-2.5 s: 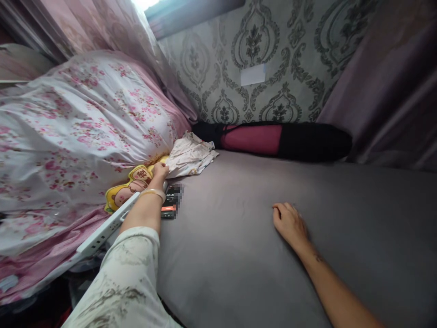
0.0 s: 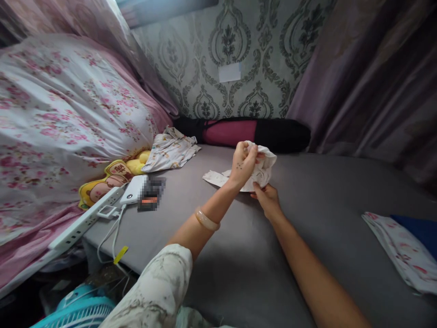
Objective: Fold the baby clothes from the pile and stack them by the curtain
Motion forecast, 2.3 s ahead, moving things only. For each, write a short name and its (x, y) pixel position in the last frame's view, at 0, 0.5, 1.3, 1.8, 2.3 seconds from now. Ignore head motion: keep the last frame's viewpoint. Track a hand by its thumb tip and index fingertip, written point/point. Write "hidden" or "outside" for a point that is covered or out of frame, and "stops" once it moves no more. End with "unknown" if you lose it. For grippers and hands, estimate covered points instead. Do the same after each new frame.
white long-sleeved baby shirt: (257, 170) (258, 173) (264, 208) stops
left hand: (257, 142)/(252, 147) (228, 141)/(226, 146) (241, 172)/(239, 172) (242, 174)/(237, 179) (244, 178)/(243, 174)
right hand: (253, 181)/(253, 182) (291, 162)/(295, 161) (286, 185)/(286, 188) (286, 188)/(280, 186) (273, 190)/(272, 186)

